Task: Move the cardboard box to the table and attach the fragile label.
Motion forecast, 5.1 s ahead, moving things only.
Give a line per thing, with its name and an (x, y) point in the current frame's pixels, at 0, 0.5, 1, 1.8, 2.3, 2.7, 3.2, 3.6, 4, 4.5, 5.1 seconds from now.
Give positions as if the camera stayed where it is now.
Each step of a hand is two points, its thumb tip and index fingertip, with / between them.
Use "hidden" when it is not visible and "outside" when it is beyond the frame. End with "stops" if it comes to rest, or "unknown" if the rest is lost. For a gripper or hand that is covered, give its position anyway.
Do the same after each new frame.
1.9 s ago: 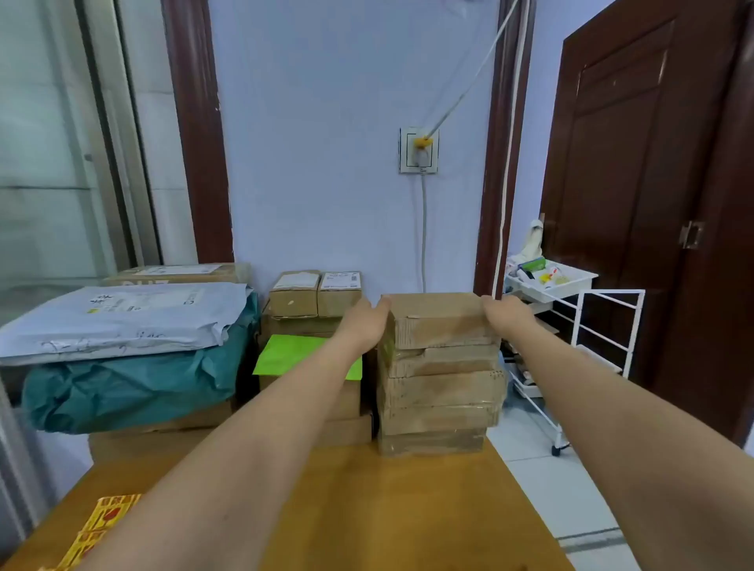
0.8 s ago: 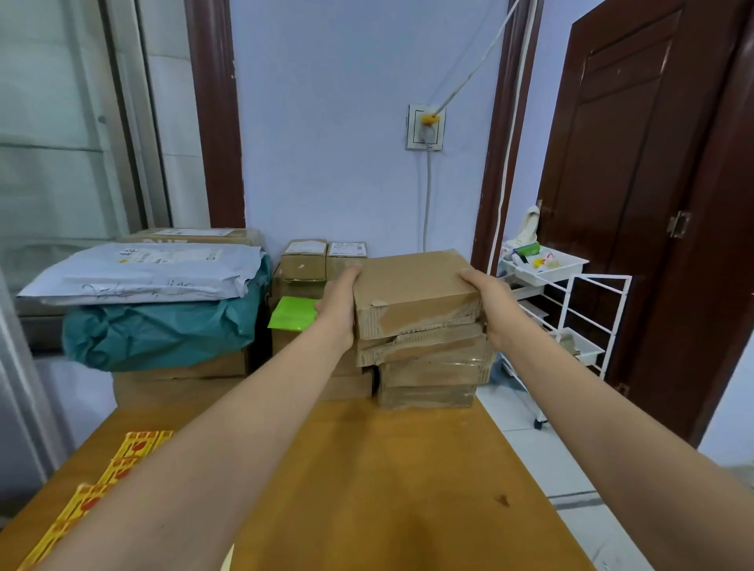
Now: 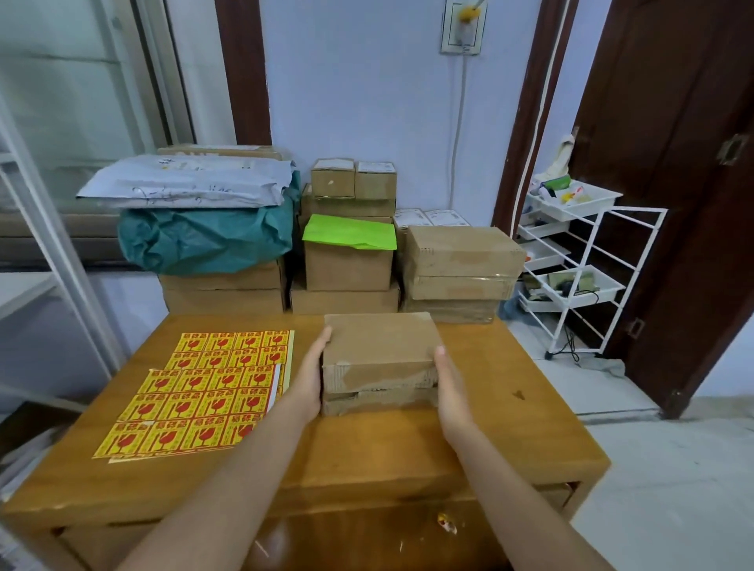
taped brown cardboard box: (381, 359) (381, 363) (384, 344) (397, 331) stops
smaller torn sheet of yellow fragile labels: (191, 409) (191, 409) (191, 409) (191, 409) (191, 409) (217, 411) (205, 431) stops
yellow and red fragile label: (275, 339) (275, 339) (275, 339) (275, 339) (275, 339) (275, 339) (275, 339) (275, 339) (275, 339) (275, 339) (284, 322)
left hand: (335, 330)/(354, 347) (329, 343)/(321, 333) (338, 329)/(332, 324) (298, 353)/(292, 344) (288, 389)/(283, 372) (299, 387)/(295, 361) (277, 401)/(264, 376) (285, 336)/(279, 325) (289, 344)/(282, 334) (303, 348)/(284, 332) (306, 350)/(284, 329)
right hand: (435, 345)/(424, 345) (441, 351)/(421, 350) (437, 335)/(417, 337) (373, 361)/(364, 362) (305, 381)/(313, 357) (313, 361)/(303, 335) (303, 369)/(297, 351) (302, 335)/(295, 312) (310, 338)/(299, 329) (303, 334)/(299, 335) (312, 324)/(302, 326)

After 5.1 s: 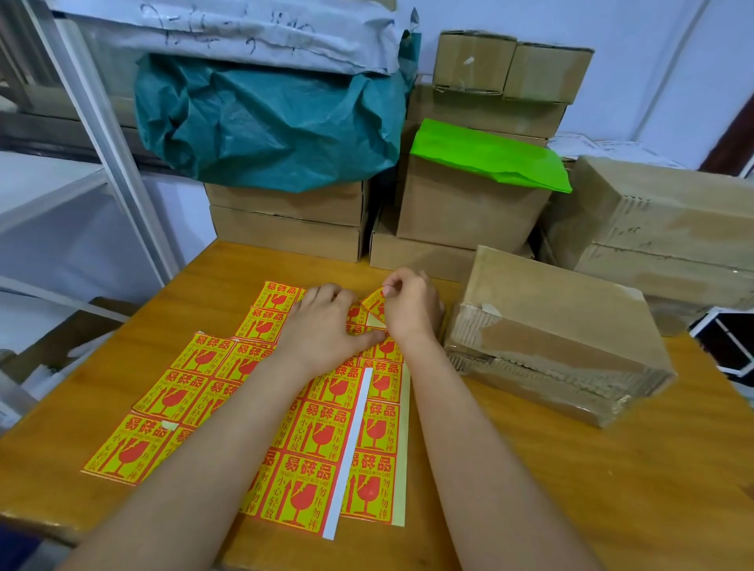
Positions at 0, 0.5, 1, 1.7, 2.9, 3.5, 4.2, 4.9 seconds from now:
yellow and red fragile label: (376, 301) (378, 279) (390, 222) (666, 262) (630, 287) (604, 291) (583, 292) (573, 298)
left hand: (385, 326)/(358, 286) (373, 281)/(353, 269) (342, 238)/(370, 242) (505, 251)/(525, 262) (554, 263)/(561, 280) (554, 279)/(545, 283) (549, 288)/(532, 278) (560, 285)/(559, 266)
right hand: (397, 287)/(384, 288) (390, 271)/(378, 268) (413, 242)/(409, 219) (561, 254)/(551, 270) (593, 285)/(593, 299) (580, 290)/(590, 301) (568, 295)/(587, 290) (568, 304)/(557, 271)

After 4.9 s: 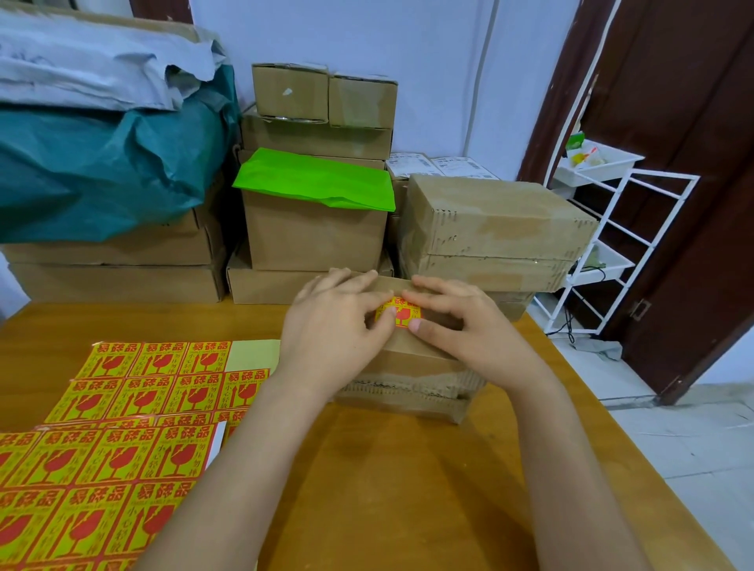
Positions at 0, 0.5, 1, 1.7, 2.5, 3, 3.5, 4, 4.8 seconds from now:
left hand: (394, 300)/(397, 280) (393, 302)/(393, 281) (390, 308)/(393, 282) (407, 329)/(382, 280) (391, 325)/(394, 277) (401, 278)/(381, 256) (394, 285)/(366, 236) (377, 280)/(362, 221) (372, 285)/(356, 213)
right hand: (404, 316)/(396, 285) (415, 301)/(400, 289) (412, 315)/(404, 285) (419, 322)/(416, 282) (416, 317)/(411, 277) (413, 299)/(408, 272) (400, 295)/(404, 254) (408, 290)/(405, 255) (412, 295)/(408, 253)

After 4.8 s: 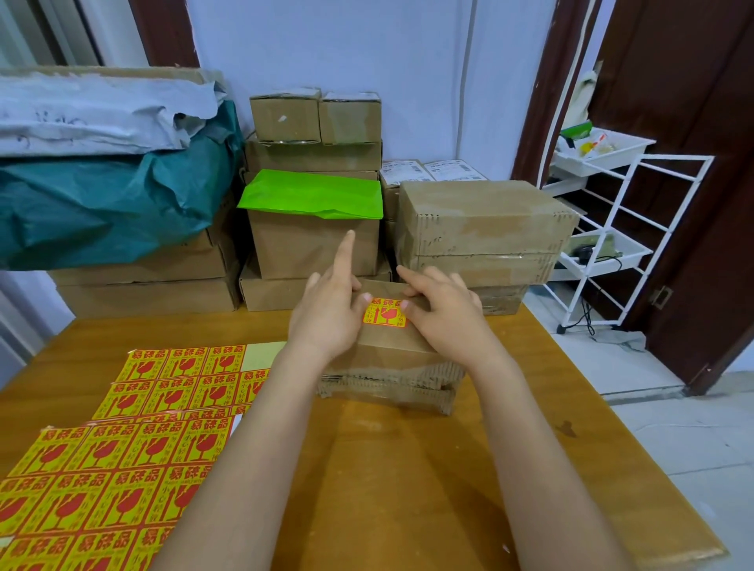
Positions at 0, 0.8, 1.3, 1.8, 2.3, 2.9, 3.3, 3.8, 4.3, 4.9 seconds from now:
taped brown cardboard box: (386, 347) (362, 348) (327, 340) (303, 339) (309, 316) (302, 310) stops
taller taped brown cardboard box: (484, 232) (484, 232) (484, 232) (484, 232) (484, 232) (484, 232) (475, 236) (480, 241) (513, 241) (461, 379)
left hand: (366, 288)/(347, 224) (334, 391)/(274, 315) (270, 445)/(234, 382) (264, 449)/(226, 385) (268, 449)/(225, 389) (325, 324)/(332, 325) (432, 247)/(412, 228) (428, 203)/(413, 227) (433, 186)/(416, 211) (360, 316)/(348, 299)
right hand: (402, 294)/(397, 256) (378, 384)/(410, 301) (357, 356)/(380, 288) (342, 346)/(357, 286) (347, 333)/(368, 293) (487, 253)/(504, 222) (536, 227)/(577, 205) (565, 193)/(550, 226) (602, 207)/(593, 236) (570, 345)/(558, 326)

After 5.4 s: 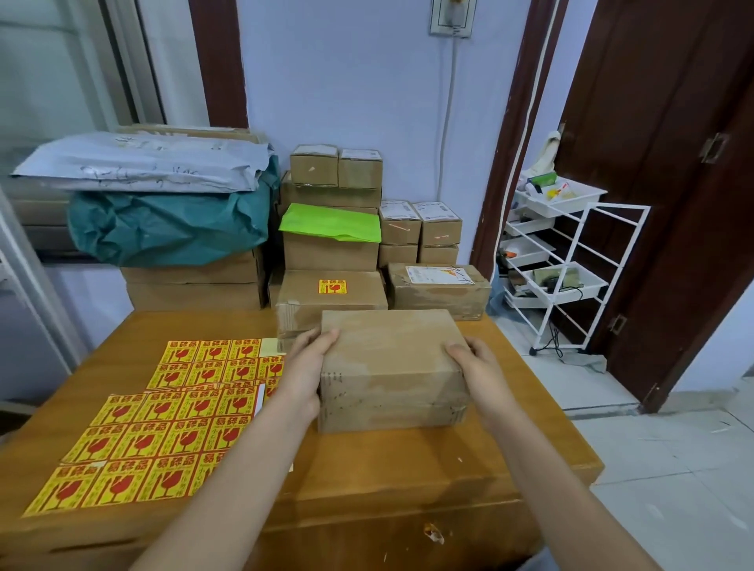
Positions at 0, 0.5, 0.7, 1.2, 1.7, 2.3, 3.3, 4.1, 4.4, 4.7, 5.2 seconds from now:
taller taped brown cardboard box: (392, 367) (407, 359) (405, 359) (411, 355) stops
large sheet of yellow fragile labels: (212, 384) (212, 384) (212, 384) (212, 384) (212, 384) (225, 441) (264, 313) (191, 426) (197, 435) (203, 437) (203, 437)
smaller torn sheet of yellow fragile labels: (146, 443) (146, 443) (146, 443) (146, 443) (129, 470) (117, 487) (129, 442) (101, 433) stops
left hand: (337, 327)/(328, 322) (353, 319)/(341, 316) (343, 316)/(339, 321) (252, 363)/(242, 348) (243, 397)/(236, 373) (241, 408)/(236, 386) (230, 375)/(198, 355) (161, 347)/(142, 339) (181, 360)/(166, 345) (254, 377)/(239, 350) (242, 389)/(234, 360)
right hand: (447, 339)/(449, 334) (463, 331)/(468, 324) (440, 320)/(439, 300) (258, 357)/(256, 353) (282, 365)/(290, 351) (274, 373)/(281, 349) (353, 233)/(354, 207) (283, 341)/(277, 309) (279, 361)/(271, 337) (280, 358)/(271, 347) (261, 365)/(255, 353)

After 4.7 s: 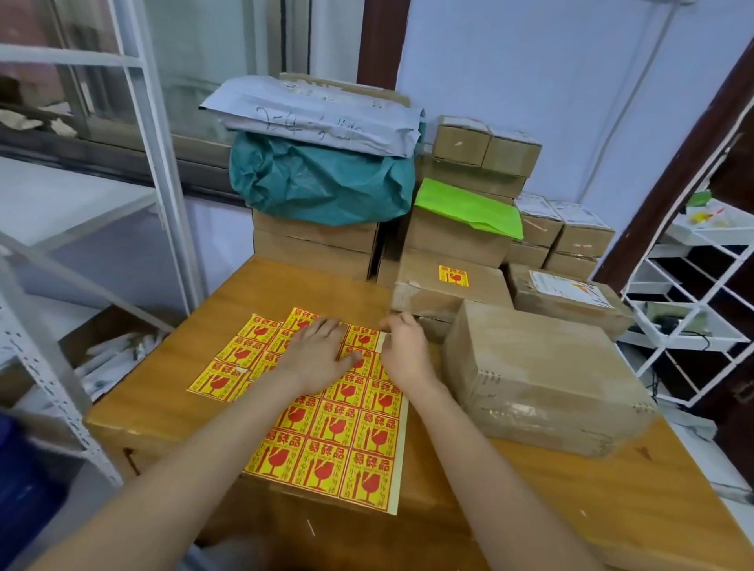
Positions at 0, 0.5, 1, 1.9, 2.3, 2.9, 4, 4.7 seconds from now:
yellow and red fragile label: (363, 338) (363, 338) (363, 338) (371, 327) (366, 326) (361, 323) (426, 291) hidden
left hand: (360, 350)/(347, 318) (355, 362)/(342, 327) (357, 362)/(344, 326) (362, 363)/(344, 324) (358, 359)/(342, 320) (357, 358)/(342, 319) (330, 335)/(334, 325) (524, 317)/(520, 326)
right hand: (387, 337)/(378, 323) (368, 339)/(361, 325) (356, 335)/(353, 329) (364, 325)/(360, 324) (366, 326)/(361, 322) (366, 324)/(360, 321) (382, 294)/(369, 292) (542, 297)/(523, 297)

